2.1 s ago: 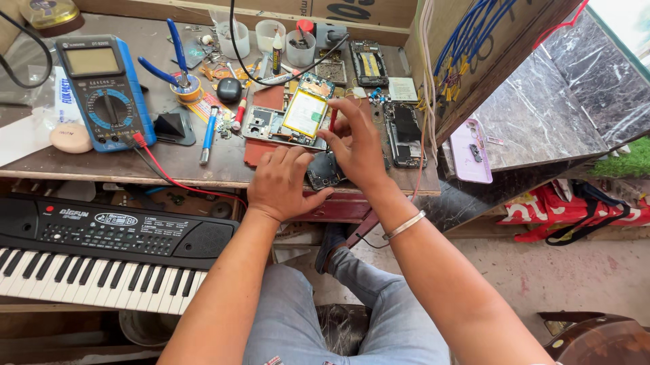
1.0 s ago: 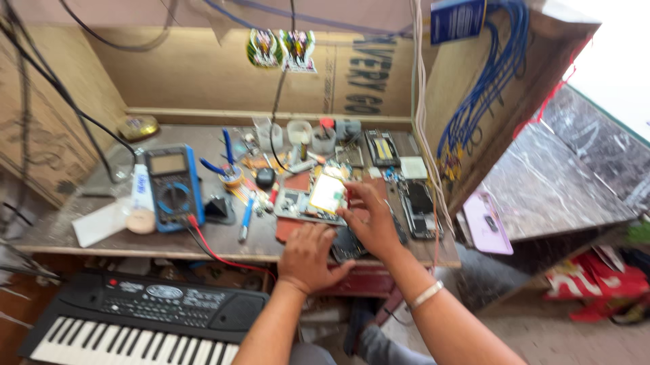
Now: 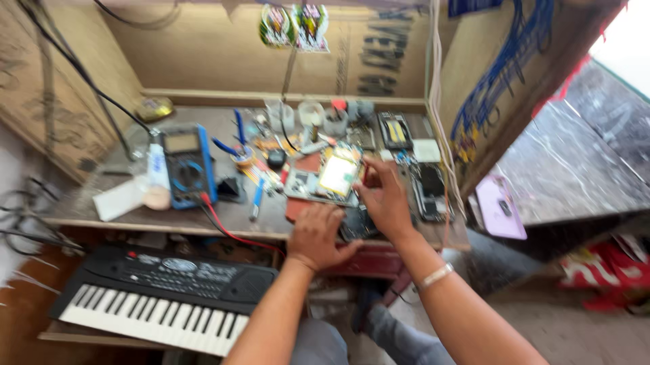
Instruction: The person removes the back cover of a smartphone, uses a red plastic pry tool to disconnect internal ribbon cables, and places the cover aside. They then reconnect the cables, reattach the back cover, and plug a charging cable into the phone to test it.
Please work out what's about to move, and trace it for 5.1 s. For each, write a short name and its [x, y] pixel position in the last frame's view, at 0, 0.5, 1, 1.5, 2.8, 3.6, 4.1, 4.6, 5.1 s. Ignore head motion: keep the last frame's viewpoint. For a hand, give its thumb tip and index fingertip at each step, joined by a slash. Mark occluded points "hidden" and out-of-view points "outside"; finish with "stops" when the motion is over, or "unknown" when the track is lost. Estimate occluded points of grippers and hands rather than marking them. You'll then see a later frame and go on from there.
red precision screwdriver: [364, 176] [363, 182] [371, 182] [350, 186] [338, 188] [344, 185] [351, 194] [351, 196] [346, 204]
right hand: [358, 187]/[366, 160] [362, 196]/[363, 162] [365, 195]/[381, 162] [347, 200]/[355, 168] [336, 192]/[333, 168] [344, 197]/[341, 163] [348, 212]/[352, 173] [347, 212]/[350, 176] [343, 212]/[339, 191]

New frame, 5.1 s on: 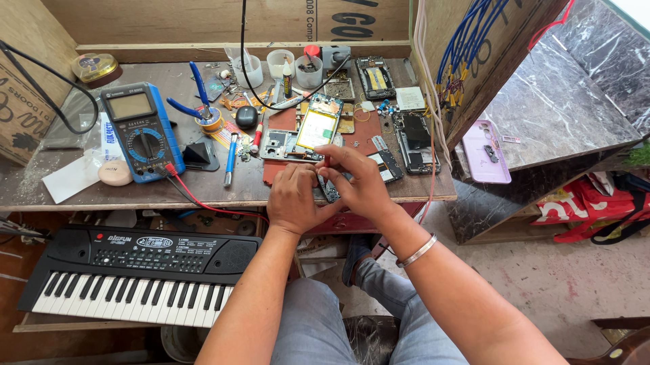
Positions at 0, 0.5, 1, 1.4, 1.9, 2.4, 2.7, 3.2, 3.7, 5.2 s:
red precision screwdriver: [327, 162] [329, 161] [332, 161] [332, 159] [331, 157] [333, 151] [331, 150] [357, 158] [367, 160] [358, 170]
right hand: [324, 172]/[318, 149] [331, 168]/[320, 146] [326, 170]/[326, 141] [331, 171]/[325, 139] [326, 176]/[328, 133] [329, 168]/[333, 126] [329, 166]/[331, 124] [352, 174]/[361, 130] [362, 176]/[371, 132] [350, 182]/[354, 154]

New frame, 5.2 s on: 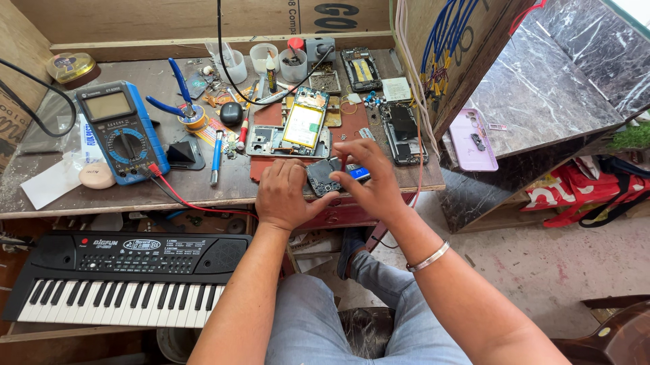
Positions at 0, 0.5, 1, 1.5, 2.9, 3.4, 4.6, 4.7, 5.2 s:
red precision screwdriver: [343, 163] [343, 159] [350, 155] [347, 153] [326, 164] hidden [316, 173] [317, 169] [321, 164]
right hand: [336, 175]/[339, 147] [343, 170]/[337, 142] [341, 173]/[351, 129] [346, 166]/[351, 125] [325, 179]/[325, 137] [310, 186]/[306, 155] [321, 174]/[308, 153] [316, 186]/[312, 153] [319, 175]/[313, 145]

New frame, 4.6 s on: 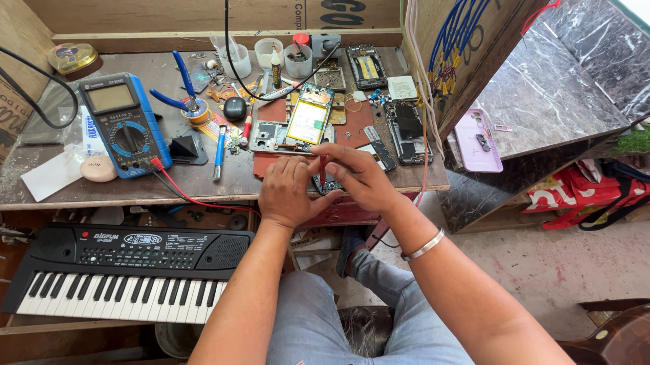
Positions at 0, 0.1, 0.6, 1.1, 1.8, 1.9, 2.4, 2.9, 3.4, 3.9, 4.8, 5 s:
red precision screwdriver: [322, 170] [323, 166] [327, 162] [332, 156] [391, 118] [404, 118] [527, 119] [500, 119] [535, 109] [378, 157] [374, 154] [381, 161]
left hand: [338, 192]/[314, 166] [335, 190]/[310, 168] [338, 191]/[309, 169] [339, 190]/[309, 170] [342, 190]/[307, 174] [343, 189]/[308, 173] [345, 189]/[309, 177] [344, 190]/[309, 176] [344, 187]/[309, 174] [338, 189]/[304, 173] [335, 192]/[307, 152] [340, 193]/[312, 156]
right hand: [326, 171]/[314, 150] [321, 184]/[318, 150] [325, 172]/[319, 142] [331, 173]/[333, 129] [379, 131]/[406, 88] [393, 133]/[423, 91] [511, 124]/[564, 95] [477, 127]/[480, 115] [512, 115]/[509, 110] [386, 189]/[369, 145] [384, 202]/[370, 154] [389, 210]/[384, 164]

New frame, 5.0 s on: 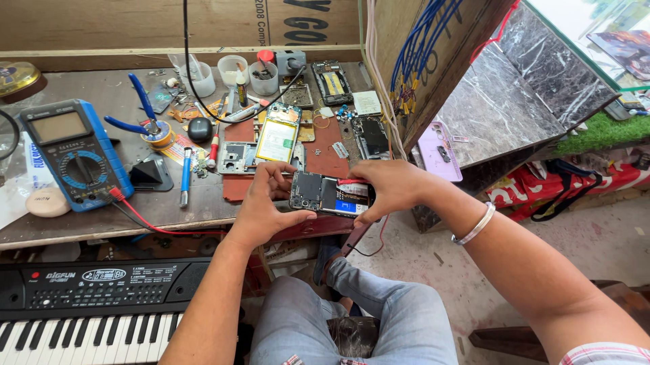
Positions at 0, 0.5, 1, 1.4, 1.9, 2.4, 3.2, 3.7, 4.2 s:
red precision screwdriver: [350, 181] [376, 182] [468, 182] [489, 142] [479, 141] [473, 142] [472, 140] [471, 135] [466, 139]
black opened smartphone with blue battery label: [332, 195] [358, 203] [436, 200] [474, 149] [465, 135] [460, 137] stops
black inner motherboard cover plate: [306, 191] [328, 189] [412, 176] [456, 134] hidden hidden hidden hidden hidden
left hand: [313, 215]/[283, 181] [329, 215]/[306, 176] [348, 197]/[339, 172] [327, 175]/[316, 176] [332, 179]/[323, 176] stops
right hand: [361, 229]/[354, 183] [373, 216]/[370, 202] [454, 199]/[441, 194] [482, 153]/[494, 145] [478, 145]/[489, 142] [479, 144]/[485, 139] [478, 141]/[487, 140] [478, 136]/[484, 134] [477, 140]/[482, 140]

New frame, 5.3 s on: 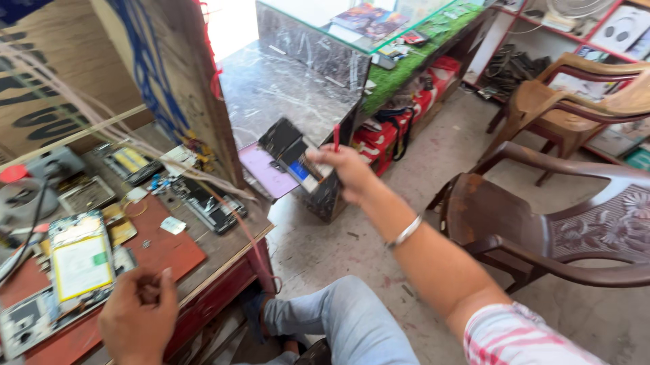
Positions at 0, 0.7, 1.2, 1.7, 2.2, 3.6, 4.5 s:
red precision screwdriver: [336, 140] [219, 249] [172, 270] [145, 235] [135, 229] [146, 214] [255, 140]
black opened smartphone with blue battery label: [298, 157] [171, 282] [134, 302] [136, 309] stops
black inner motherboard cover plate: [280, 138] [139, 263] [103, 283] [100, 288] [108, 285] [123, 278] hidden
left hand: [167, 271]/[153, 276] [103, 261]/[138, 239] [34, 307]/[74, 258] [54, 308]/[74, 267] [49, 306]/[83, 269] [43, 307]/[87, 264] [41, 310]/[85, 267]
right hand: [315, 157]/[318, 157] [190, 276]/[194, 274] [144, 305]/[156, 297] [141, 268]/[135, 259] [123, 253]/[119, 252] [128, 245]/[134, 243] [257, 144]/[259, 139]

